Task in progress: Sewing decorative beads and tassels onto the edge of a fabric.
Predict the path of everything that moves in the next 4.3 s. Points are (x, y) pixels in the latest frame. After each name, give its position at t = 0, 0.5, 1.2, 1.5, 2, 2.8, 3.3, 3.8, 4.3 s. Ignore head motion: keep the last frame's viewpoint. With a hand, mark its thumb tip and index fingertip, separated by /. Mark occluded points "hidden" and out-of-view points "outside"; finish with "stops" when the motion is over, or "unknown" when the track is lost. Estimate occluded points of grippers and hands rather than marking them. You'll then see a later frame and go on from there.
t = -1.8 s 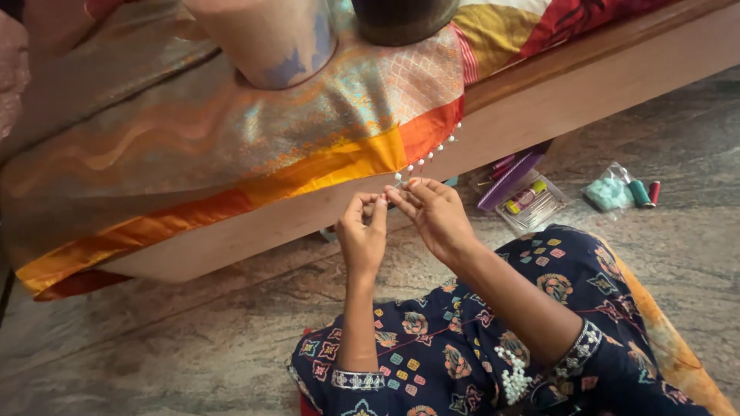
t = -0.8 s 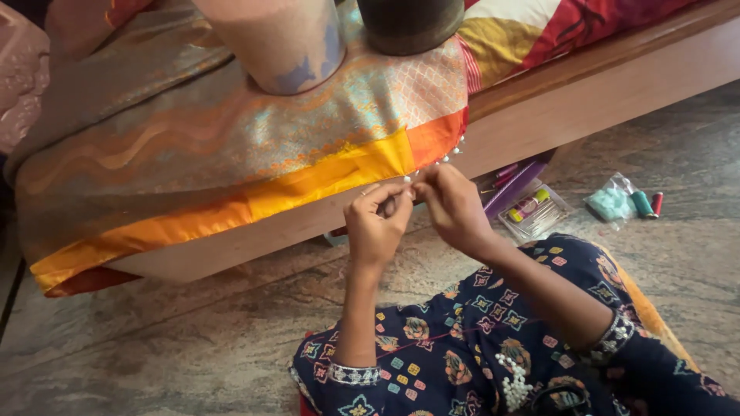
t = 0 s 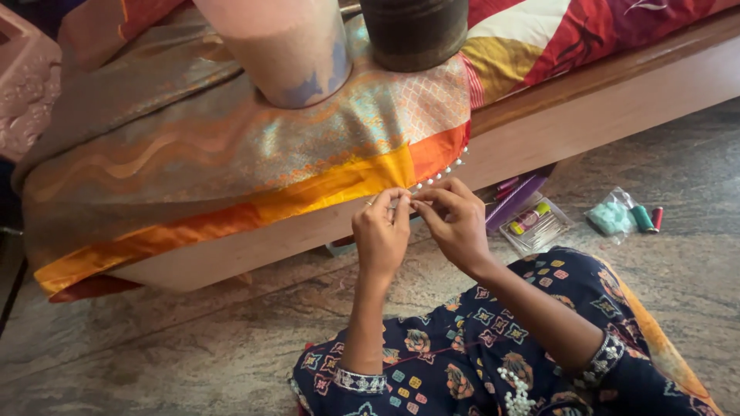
large black-handled scissors: (547, 408) (547, 408) (547, 408) (521, 414) (505, 379) (503, 189) (507, 197) (506, 196) (516, 255)
needle with teal thread: (410, 201) (399, 209) (400, 208) (397, 193) (400, 183) (398, 187) (398, 187) (402, 187) (403, 194)
left hand: (406, 194)/(404, 194) (388, 214)/(388, 216) (393, 210)/(395, 214) (395, 189)/(396, 181) (396, 182)/(397, 183) (398, 189)/(399, 191) (397, 190)/(400, 190) (402, 190)/(403, 191) (404, 187)/(404, 188)
right hand: (416, 203)/(418, 194) (424, 198)/(420, 200) (418, 197)/(415, 196) (522, 399)/(532, 393) (552, 402)/(543, 381) (518, 233)/(541, 214) (525, 239)/(549, 223) (521, 233)/(540, 221) (545, 298)/(550, 277)

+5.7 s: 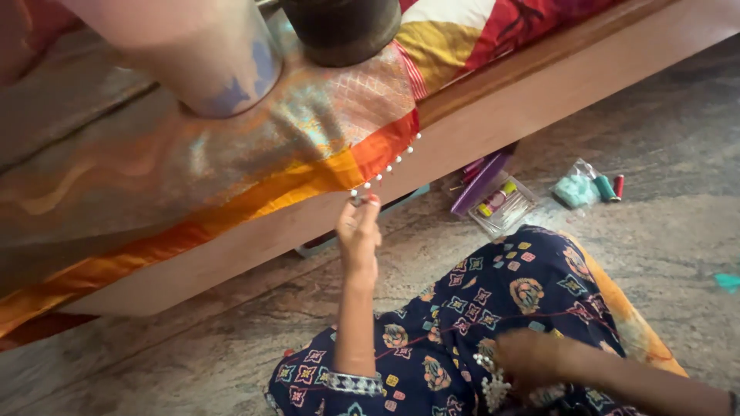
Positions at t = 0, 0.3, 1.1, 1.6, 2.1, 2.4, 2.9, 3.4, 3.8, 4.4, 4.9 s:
needle with teal thread: (363, 206) (415, 275) (483, 232) (474, 240) (422, 252) (409, 248) (406, 253) (405, 213) (381, 197) (366, 197) (362, 196)
white pearl bead: hidden hidden hidden (474, 326) (413, 249) (400, 247) (399, 251) (400, 210) (378, 195) (361, 193) (357, 192)
left hand: (374, 200)/(372, 201) (398, 229)/(401, 226) (470, 327)/(467, 321) (476, 326)/(470, 323) (412, 255)/(408, 242) (399, 254)/(396, 245) (398, 259)/(396, 250) (355, 200)/(360, 194) (347, 189)/(351, 187) stops
right hand: (522, 398)/(515, 376) (422, 299)/(412, 271) (497, 220)/(502, 219) (483, 236)/(482, 232) (433, 255)/(431, 251) (421, 255)/(417, 250) (420, 258)/(418, 253) (406, 218)/(403, 217) (386, 206)/(383, 203) (369, 203)/(367, 197) (368, 200)/(366, 195)

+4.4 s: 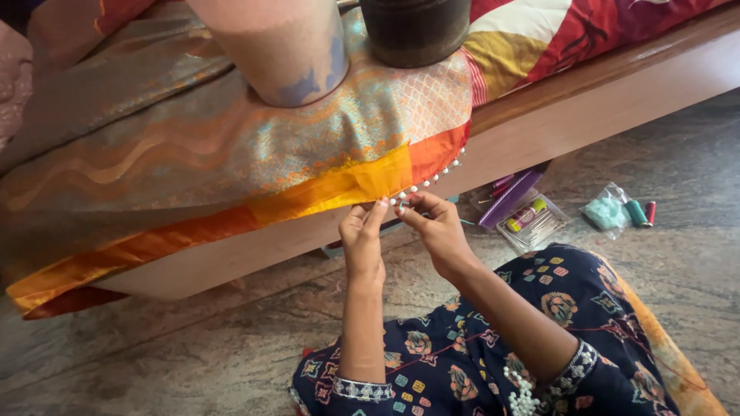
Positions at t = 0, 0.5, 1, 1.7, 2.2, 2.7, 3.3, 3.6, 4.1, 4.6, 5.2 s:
needle with teal thread: (398, 205) (395, 204) (384, 194) (411, 216) (415, 220) (395, 207) (392, 210) (389, 209) (397, 199) (395, 227) (399, 213)
white pearl bead: (393, 201) (392, 199) (392, 197) (392, 195) (390, 196) (402, 229) (400, 246) (400, 244) (396, 223) (393, 207) (389, 195)
left hand: (381, 201)/(384, 195) (381, 199)/(387, 196) (378, 195)/(380, 185) (389, 206)/(393, 200) (385, 206)/(388, 200) (397, 240)/(396, 235) (398, 255)/(392, 251) (397, 253)/(391, 250) (396, 234)/(398, 234) (389, 216)/(389, 215) (376, 221)/(383, 224)
right hand: (400, 211)/(398, 205) (400, 208)/(399, 204) (395, 189)/(402, 173) (429, 220)/(428, 223) (442, 242)/(442, 246) (422, 217)/(415, 210) (409, 228)/(400, 226) (404, 234)/(399, 228) (421, 218)/(416, 216) (415, 271)/(417, 264) (408, 219)/(411, 210)

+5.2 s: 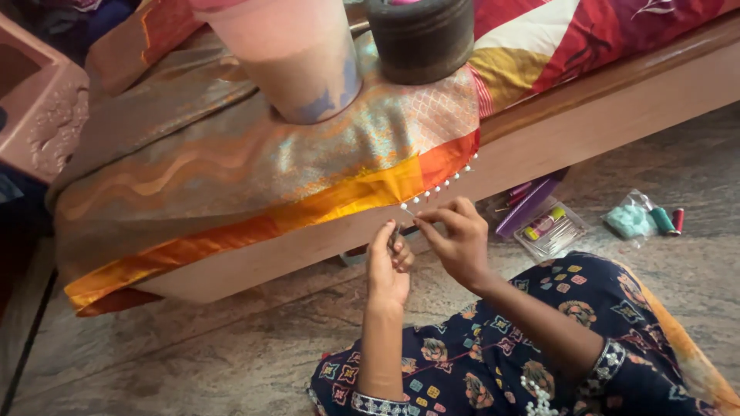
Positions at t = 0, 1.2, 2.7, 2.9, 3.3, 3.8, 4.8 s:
needle with teal thread: (412, 216) (416, 194) (397, 210) (406, 207) (407, 206) (407, 208) (410, 200)
left hand: (389, 224)/(395, 227) (411, 199)/(409, 195) (380, 209)/(387, 215) (394, 205)/(403, 210) (401, 202)/(405, 202) (400, 204)/(402, 207) (403, 206)/(402, 200)
right hand: (420, 222)/(423, 213) (420, 190)/(418, 197) (419, 203)/(415, 207) (421, 199)/(413, 203) (419, 197)/(410, 199) (414, 213)/(414, 211) (416, 196)/(417, 194)

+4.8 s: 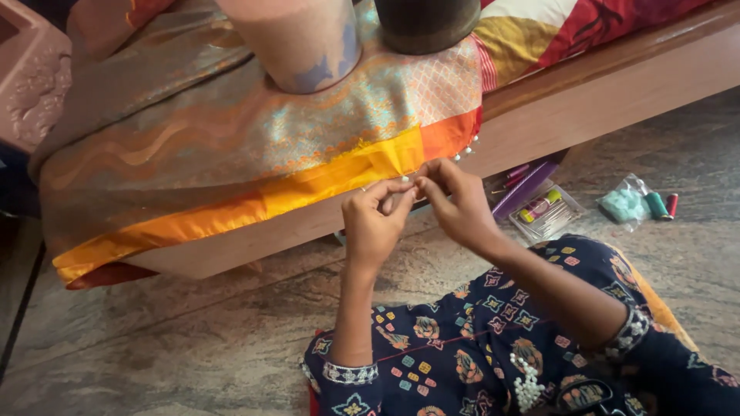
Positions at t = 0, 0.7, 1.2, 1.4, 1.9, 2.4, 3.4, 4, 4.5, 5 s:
large black-handled scissors: hidden hidden hidden hidden hidden hidden hidden (575, 400) (530, 414) (529, 400)
needle with teal thread: (414, 185) (417, 182) (417, 181) (416, 181) (410, 180) (408, 192) (403, 202) (407, 196) (406, 185) (401, 210)
left hand: (408, 192)/(406, 185) (411, 191)/(410, 187) (414, 191)/(413, 183) (417, 190)/(414, 184) (409, 185)/(410, 183) (401, 197)/(404, 194) (393, 210)/(397, 212) (401, 186)/(403, 186) (393, 185)/(396, 180) (393, 186)/(397, 184)
right hand: (421, 181)/(422, 179) (426, 176)/(420, 179) (421, 176)/(420, 181) (422, 177)/(421, 181) (417, 176)/(419, 172) (419, 197)/(420, 193) (415, 185)/(412, 186) (421, 210)/(429, 199) outside/(576, 412) (591, 411)/(574, 386)

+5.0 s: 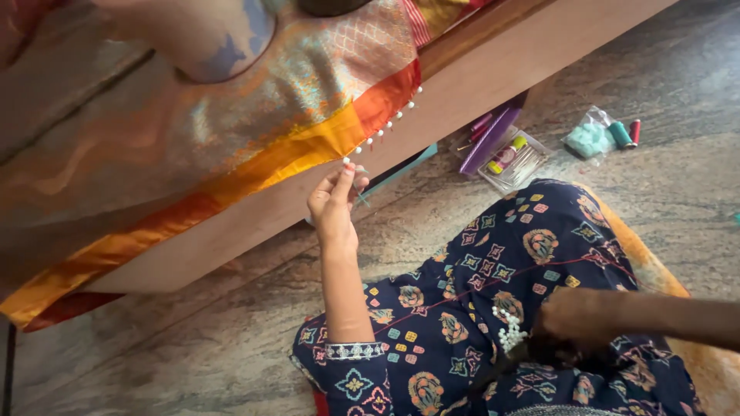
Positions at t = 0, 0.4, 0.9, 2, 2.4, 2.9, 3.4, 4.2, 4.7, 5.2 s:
large black-handled scissors: (515, 358) (505, 209) (451, 179) (478, 233) (505, 344) (513, 372) (507, 373) (519, 356) stops
needle with teal thread: (361, 194) (354, 176) (352, 176) (350, 175) (348, 171) (352, 172) (351, 172) (444, 252) hidden hidden
left hand: (348, 171)/(352, 168) (352, 177)/(356, 176) (351, 180)/(355, 179) (348, 172)/(349, 170) (350, 169)/(347, 170) (359, 166)/(361, 163) (358, 165)/(360, 165) (412, 214)/(416, 214) (543, 289)/(556, 286) (571, 266)/(577, 262)
right hand: (576, 356)/(558, 335) (510, 239)/(527, 230) (481, 217)/(501, 195) (504, 263)/(516, 249) (532, 369)/(528, 348) (554, 391)/(547, 372) (575, 384)/(542, 368) (467, 259)/(459, 258) (639, 236)/(639, 234) (625, 251)/(632, 256)

